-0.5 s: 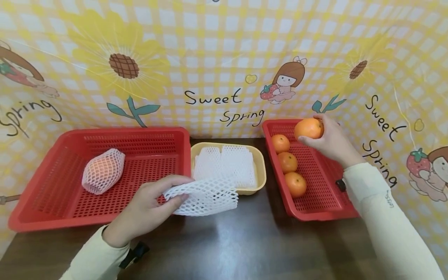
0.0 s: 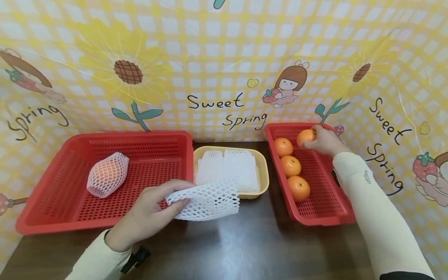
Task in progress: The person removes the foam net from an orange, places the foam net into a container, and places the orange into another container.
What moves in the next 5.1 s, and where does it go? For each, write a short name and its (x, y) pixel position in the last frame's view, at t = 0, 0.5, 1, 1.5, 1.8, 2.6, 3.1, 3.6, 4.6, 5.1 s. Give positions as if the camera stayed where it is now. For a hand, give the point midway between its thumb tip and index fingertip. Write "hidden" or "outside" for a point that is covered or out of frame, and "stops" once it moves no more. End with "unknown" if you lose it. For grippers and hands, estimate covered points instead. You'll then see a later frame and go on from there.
orange: (307, 139) (300, 145) stops
white foam net: (206, 201) (204, 202) (204, 203) (206, 201) (207, 201) (214, 206) (215, 215) (209, 220) (225, 204) (223, 163)
left hand: (186, 195) (185, 196) (184, 197) (187, 195) (187, 195) (199, 195) (200, 196) (197, 189) (213, 186) (207, 155)
right hand: (298, 135) (291, 143) (290, 143) (289, 131) (269, 137) (216, 192) (226, 205) (218, 227) (225, 183) (228, 156)

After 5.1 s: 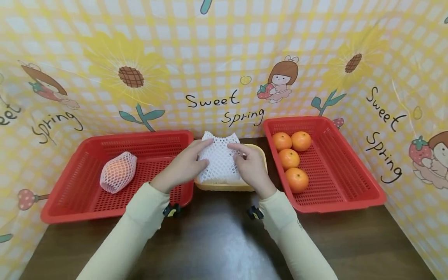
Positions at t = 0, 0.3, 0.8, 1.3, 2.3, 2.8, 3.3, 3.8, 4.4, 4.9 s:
white foam net: (219, 156) (217, 161) (210, 161) (210, 165) (205, 160) (190, 145) stops
orange: (118, 172) (118, 172) (118, 172) (118, 172) (118, 172) (118, 172) (115, 171) (123, 169) (136, 166) (142, 157)
white foam net: (118, 173) (118, 173) (118, 173) (118, 173) (118, 173) (118, 173) (116, 171) (126, 169) (138, 166) (145, 157)
left hand: (205, 150) (203, 152) (204, 157) (198, 166) (202, 163) (176, 152) (116, 157) (120, 165) (132, 163) (141, 159)
right hand: (224, 150) (217, 152) (212, 157) (210, 162) (210, 162) (212, 156) (213, 162) (212, 169) (210, 172) (206, 172)

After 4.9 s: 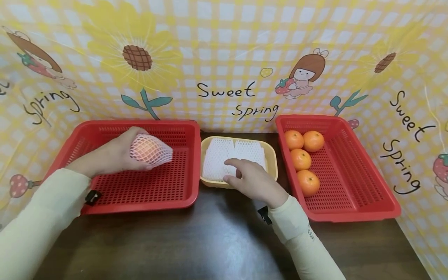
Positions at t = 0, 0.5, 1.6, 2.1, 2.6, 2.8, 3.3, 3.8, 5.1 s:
orange: (146, 151) (172, 164) (198, 178) (208, 181) (213, 178) (217, 176) (226, 173) (254, 158) (325, 150)
white foam net: (150, 151) (177, 164) (204, 177) (209, 182) (211, 180) (212, 177) (213, 173) (205, 174) (202, 186)
left hand: (145, 151) (172, 165) (198, 178) (203, 179) (199, 176) (197, 178) (187, 176) (181, 175) (181, 178)
right hand: (216, 171) (205, 171) (217, 177) (206, 182) (213, 178) (216, 175) (226, 167) (253, 152) (316, 146)

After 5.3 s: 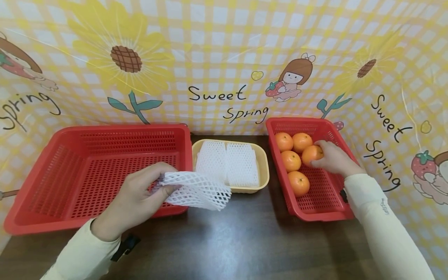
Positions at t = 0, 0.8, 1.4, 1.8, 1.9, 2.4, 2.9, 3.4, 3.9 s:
white foam net: (196, 190) (198, 192) (200, 194) (208, 209) (210, 213) (218, 239) (226, 222) (230, 193) (228, 167)
left hand: (174, 183) (177, 184) (180, 185) (192, 193) (196, 196) (209, 210) (198, 191) (213, 185) (216, 164)
right hand: (303, 152) (297, 156) (300, 146) (268, 163) (255, 175) (211, 219) (223, 203) (228, 176) (236, 158)

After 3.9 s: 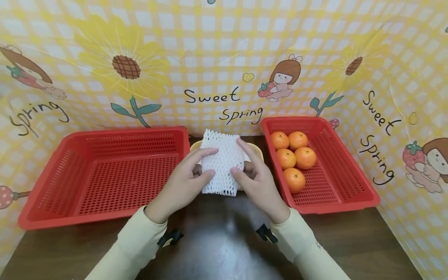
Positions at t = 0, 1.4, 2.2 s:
white foam net: (221, 163) (240, 156) hidden
left hand: (210, 160) (224, 154) unknown
right hand: (228, 153) (241, 154) unknown

